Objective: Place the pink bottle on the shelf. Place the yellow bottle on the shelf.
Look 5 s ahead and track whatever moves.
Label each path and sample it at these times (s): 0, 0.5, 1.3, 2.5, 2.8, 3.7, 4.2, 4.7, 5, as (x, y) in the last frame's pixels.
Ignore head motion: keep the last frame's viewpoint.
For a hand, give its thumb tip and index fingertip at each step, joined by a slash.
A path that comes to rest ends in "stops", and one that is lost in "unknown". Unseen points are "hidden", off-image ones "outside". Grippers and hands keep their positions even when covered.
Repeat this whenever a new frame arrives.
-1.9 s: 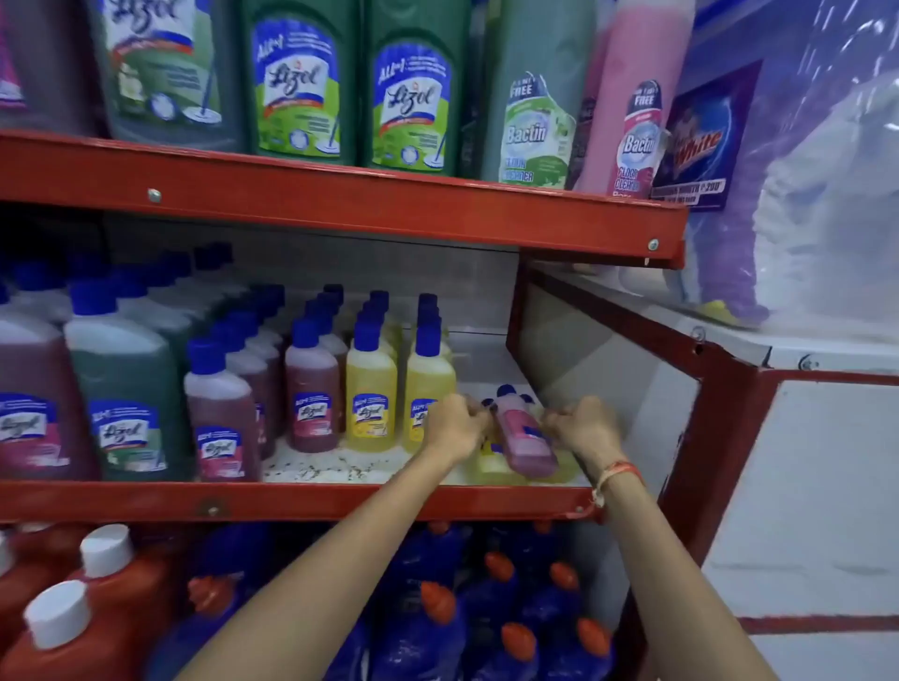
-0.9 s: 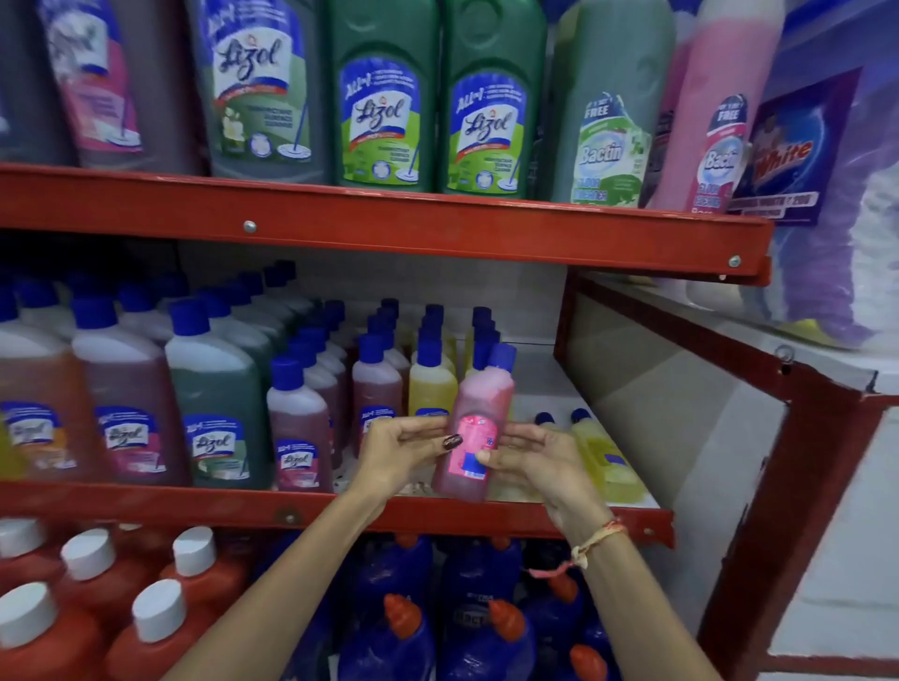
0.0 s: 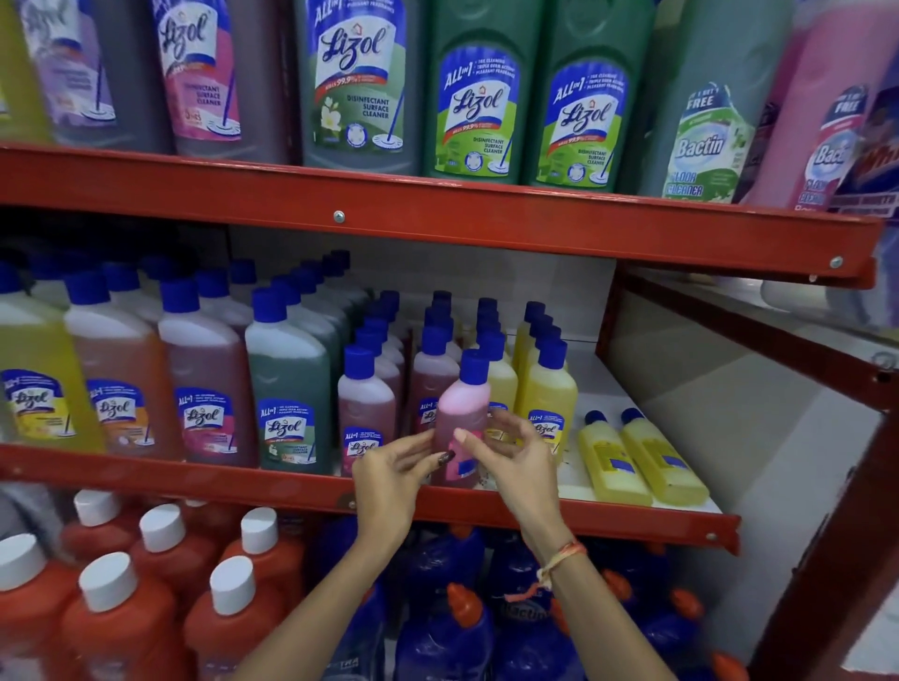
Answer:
small pink Lizol bottle: (461, 421) (458, 421) (435, 419) stops
small yellow Lizol bottle: (611, 461) (611, 461) (611, 461) (616, 436) (623, 437) (607, 435) (565, 434) (511, 427) (517, 425)
left hand: (442, 461)/(433, 433) (425, 464)/(431, 438) (418, 471)/(407, 427) (617, 490)/(598, 459) (585, 482)/(600, 452) (561, 485)/(593, 439) (513, 436)/(536, 451) (457, 424)/(485, 446) (509, 436)/(541, 453)
right hand: (457, 436)/(487, 412) (454, 438)/(473, 411) (438, 446)/(450, 411) (624, 475)/(635, 453) (595, 445)/(657, 430) (616, 478)/(621, 444) (569, 477)/(571, 442) (516, 467)/(519, 431) (594, 444)/(595, 427)

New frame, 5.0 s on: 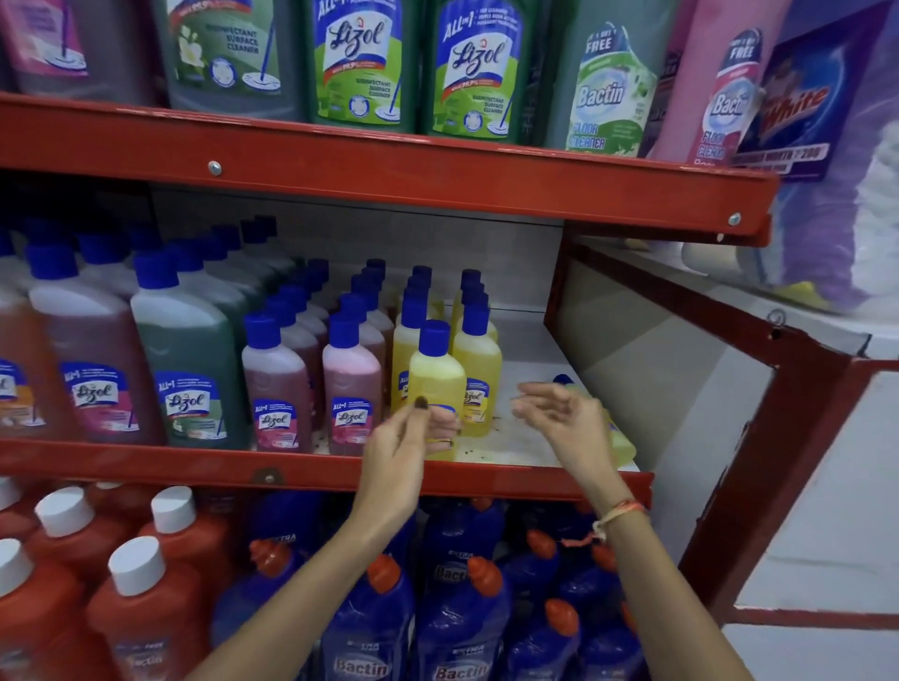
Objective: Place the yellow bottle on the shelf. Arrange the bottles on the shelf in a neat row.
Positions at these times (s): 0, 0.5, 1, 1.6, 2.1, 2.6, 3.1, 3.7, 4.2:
small yellow Lizol bottle: (614, 438) (597, 423) (579, 393) (576, 395) (567, 399) stops
left hand: (420, 402)/(455, 418) (570, 435)/(559, 433) (552, 436)/(543, 406) (517, 388)/(545, 409) (514, 386)/(545, 400) (399, 418)/(432, 414) (304, 412)/(323, 403) (264, 417)/(318, 408) (271, 440)/(314, 422)
right hand: (515, 409)/(518, 392) (570, 428)/(608, 435) (570, 444)/(585, 408) (555, 406)/(587, 389) (564, 431)/(571, 404) (541, 433)/(565, 396) (352, 431)/(382, 396) (342, 436)/(374, 398) (333, 445)/(370, 409)

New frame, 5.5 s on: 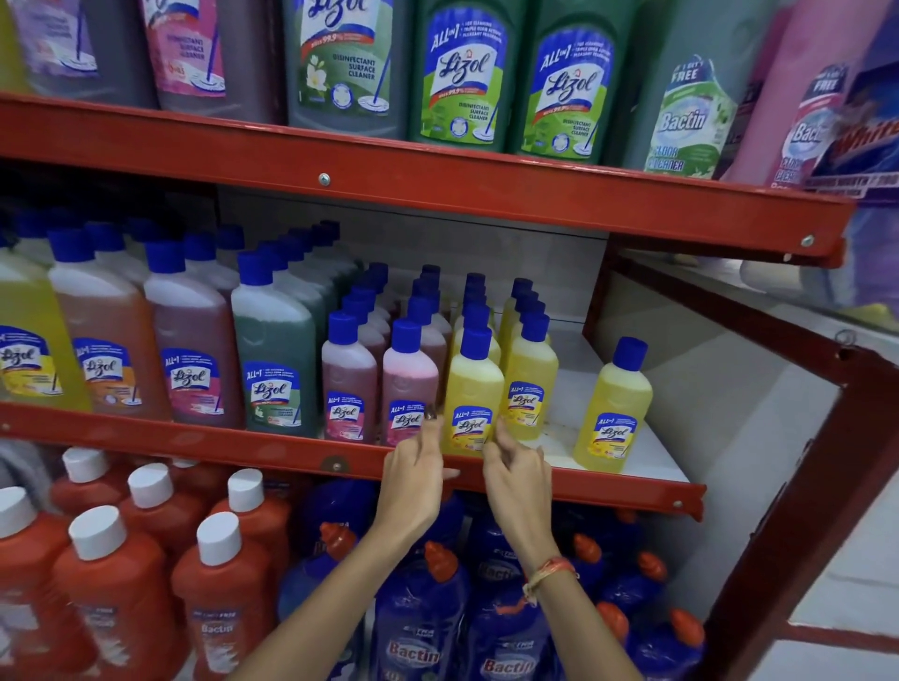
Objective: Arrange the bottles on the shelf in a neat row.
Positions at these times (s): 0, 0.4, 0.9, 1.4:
small yellow Lizol bottle: (615, 407) (615, 407) (615, 407) (584, 406)
left hand: (432, 416)/(467, 419) (434, 420)/(461, 437) (555, 405)/(556, 432) (561, 413)/(567, 454)
right hand: (490, 436)/(492, 412) (490, 445)/(491, 413) (653, 444)/(656, 412) (601, 445)/(584, 431)

